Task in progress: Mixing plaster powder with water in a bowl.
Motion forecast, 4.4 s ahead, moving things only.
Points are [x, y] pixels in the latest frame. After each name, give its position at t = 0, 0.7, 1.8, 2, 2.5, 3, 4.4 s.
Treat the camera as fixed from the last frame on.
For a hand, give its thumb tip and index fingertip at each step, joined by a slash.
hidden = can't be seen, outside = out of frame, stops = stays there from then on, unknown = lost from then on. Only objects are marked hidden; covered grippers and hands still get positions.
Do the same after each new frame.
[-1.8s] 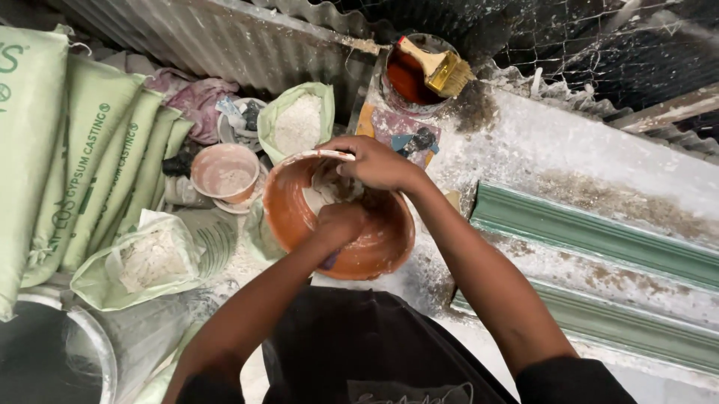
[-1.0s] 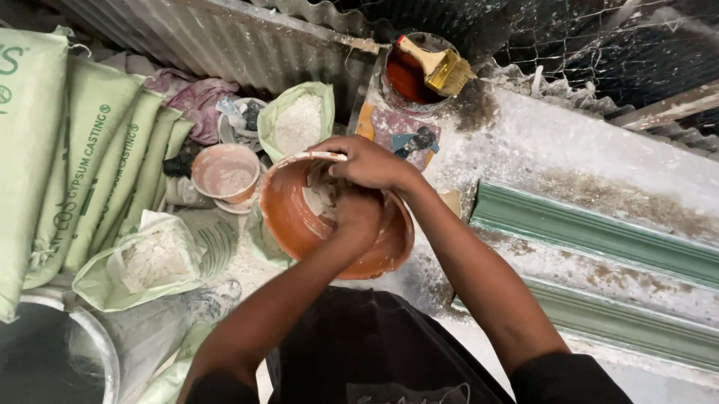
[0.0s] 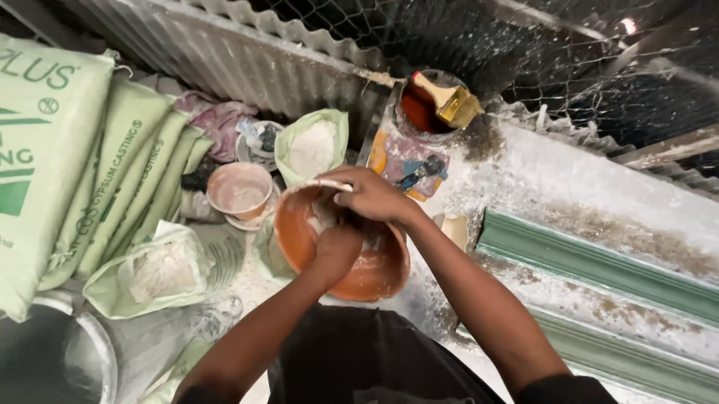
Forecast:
orange plastic mixing bowl: [342, 240] [336, 226] [335, 226] [337, 229] [375, 207] [391, 244] [386, 236]
purple-handled metal scraper: hidden hidden hidden hidden [406, 218] hidden [403, 269]
left hand: [353, 229]/[352, 235] [341, 201]/[340, 200] [334, 208]/[332, 205] [330, 224]/[321, 229] [389, 236]/[390, 220] [386, 258]/[385, 258] [421, 246]/[412, 247]
right hand: [339, 197]/[320, 179] [334, 188]/[318, 167] [343, 187]/[331, 165] [350, 185]/[340, 164] [430, 226]/[452, 208] [418, 207]/[402, 191] [402, 201]/[393, 186]

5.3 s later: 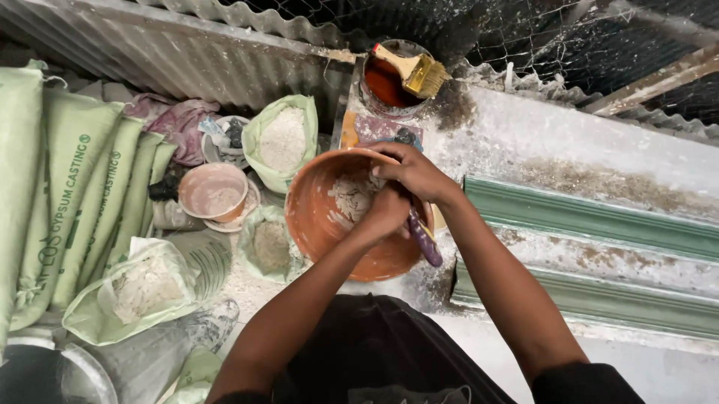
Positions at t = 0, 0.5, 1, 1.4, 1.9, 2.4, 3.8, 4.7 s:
orange plastic mixing bowl: [358, 214] [353, 207] [348, 206] [341, 207] [341, 213] [338, 205] [340, 208] [347, 212]
purple-handled metal scraper: [416, 227] [348, 261] [364, 247] [359, 247] [353, 247] hidden hidden hidden
left hand: [419, 215]/[412, 228] [398, 247]/[372, 240] [390, 224]/[375, 225] [368, 219]/[359, 221] [372, 217]/[368, 213] [342, 224]/[332, 219] [333, 204]/[331, 212] [332, 195]/[329, 197]
right hand: [376, 176]/[364, 156] [369, 168]/[358, 146] [358, 167]/[345, 149] [343, 169]/[326, 153] [341, 171]/[322, 154] [341, 167]/[325, 148] [339, 161]/[329, 146] [343, 175]/[332, 159]

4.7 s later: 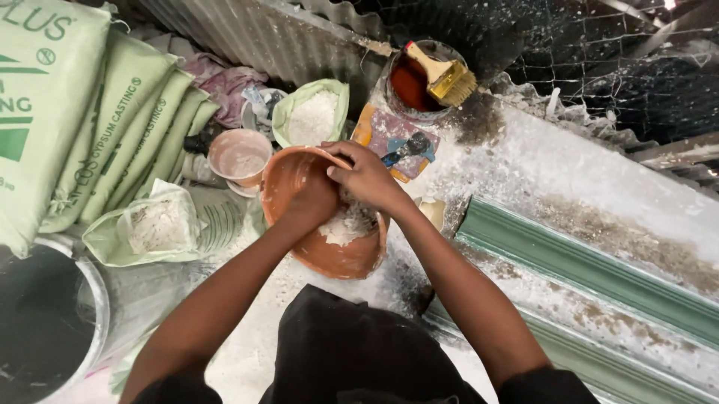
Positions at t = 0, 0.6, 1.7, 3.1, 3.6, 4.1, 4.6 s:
orange plastic mixing bowl: [325, 213] [326, 212] [331, 216] [368, 200] [363, 202] [321, 212] [316, 207]
purple-handled metal scraper: hidden hidden hidden [306, 220] [370, 223] [360, 240] [352, 254]
left hand: [333, 193]/[331, 194] [316, 206]/[316, 207] [321, 178]/[312, 181] [315, 228]/[317, 218] [371, 232]/[372, 220] [357, 191]/[349, 198] [366, 225]/[353, 223]
right hand: [328, 176]/[322, 158] [333, 173]/[329, 155] [337, 176]/[330, 154] [405, 171]/[403, 143] [401, 172]/[393, 156] [308, 197]/[295, 178] [304, 182]/[287, 169]

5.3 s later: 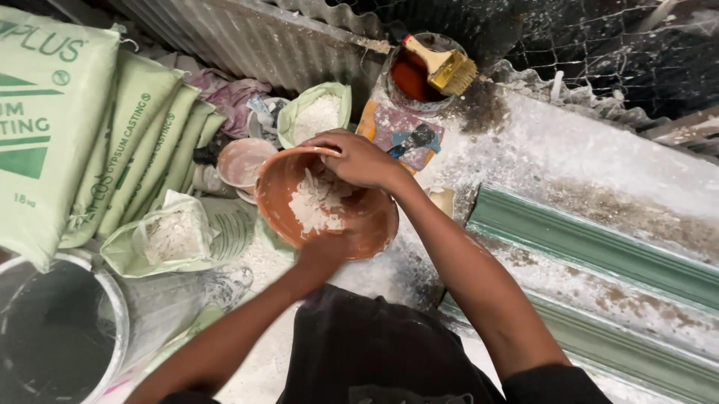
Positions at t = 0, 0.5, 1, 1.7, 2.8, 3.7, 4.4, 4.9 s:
orange plastic mixing bowl: [327, 202] [323, 195] [317, 196] [324, 201] [330, 226] [325, 208] [323, 218] [323, 210]
purple-handled metal scraper: [329, 228] [301, 208] [339, 225] [337, 229] hidden [312, 218] hidden hidden
left hand: [347, 241]/[345, 234] [302, 215]/[300, 224] [331, 232]/[328, 235] [329, 254]/[334, 241] [302, 206]/[303, 197] [309, 227]/[308, 227] [314, 219]/[321, 219] [325, 218]/[325, 205]
right hand: [325, 163]/[307, 149] [328, 152]/[314, 138] [323, 151]/[306, 137] [314, 148]/[299, 141] [342, 181]/[322, 167] [344, 162]/[324, 142] [323, 172]/[305, 161] [323, 163]/[301, 152]

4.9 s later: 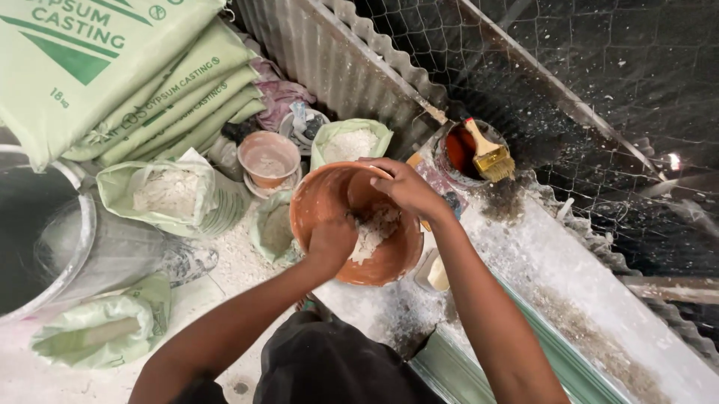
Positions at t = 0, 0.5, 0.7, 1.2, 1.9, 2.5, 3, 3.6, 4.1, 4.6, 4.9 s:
orange plastic mixing bowl: [356, 223] [352, 223] [354, 227] [351, 232] [352, 227] [349, 232] [349, 227] [347, 234] stops
purple-handled metal scraper: hidden hidden hidden [359, 222] hidden hidden hidden hidden hidden hidden [349, 236]
left hand: [340, 231]/[344, 220] [347, 225]/[347, 230] [364, 209]/[357, 197] [366, 227]/[364, 215] [329, 220]/[336, 221] [333, 200]/[337, 187] [350, 215]/[351, 209] [333, 214]/[339, 208] [335, 205]/[338, 194] [346, 218]/[347, 214] [347, 242]/[356, 239]
right hand: [375, 184]/[360, 168] [369, 181]/[358, 165] [365, 181]/[349, 167] [357, 183]/[340, 174] [354, 178]/[340, 166] [348, 180]/[333, 167] [353, 182]/[337, 165] [358, 186]/[340, 168] [356, 188]/[337, 173] [354, 189]/[337, 178] [358, 190]/[342, 179]

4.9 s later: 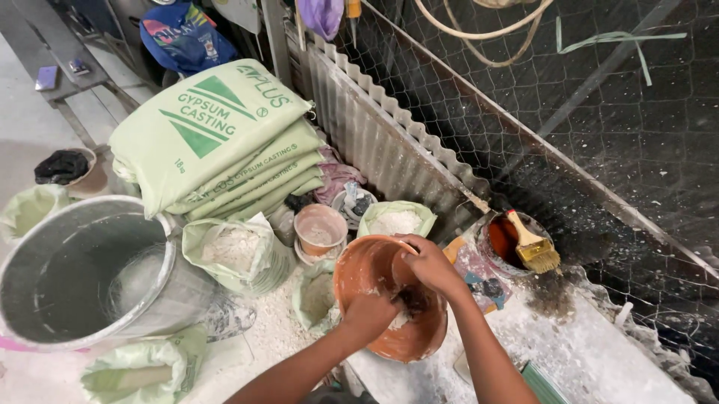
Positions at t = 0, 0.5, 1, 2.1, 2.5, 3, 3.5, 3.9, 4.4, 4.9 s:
orange plastic mixing bowl: [391, 299] [394, 298] [408, 288] [445, 308] [443, 304] [445, 302] [440, 305] [439, 306] [431, 306] [420, 302]
purple-handled metal scraper: [388, 301] hidden hidden [463, 335] [467, 328] [452, 348] [440, 347] [457, 331] [439, 315] hidden
left hand: [385, 306]/[394, 305] [382, 306]/[379, 297] [388, 308]/[391, 300] [466, 344]/[460, 343] [474, 343]/[464, 338] [453, 358]/[459, 344] [452, 350]/[445, 342] [467, 322]/[455, 334] [436, 331]/[423, 339] [417, 314]/[412, 326]
right hand: [405, 256]/[391, 244] [411, 261]/[394, 246] [436, 254]/[431, 238] [470, 278]/[465, 262] [472, 275]/[468, 259] [471, 275]/[469, 257] [460, 280]/[457, 262] [457, 281]/[454, 263] [437, 276]/[434, 258] [424, 272]/[419, 253]

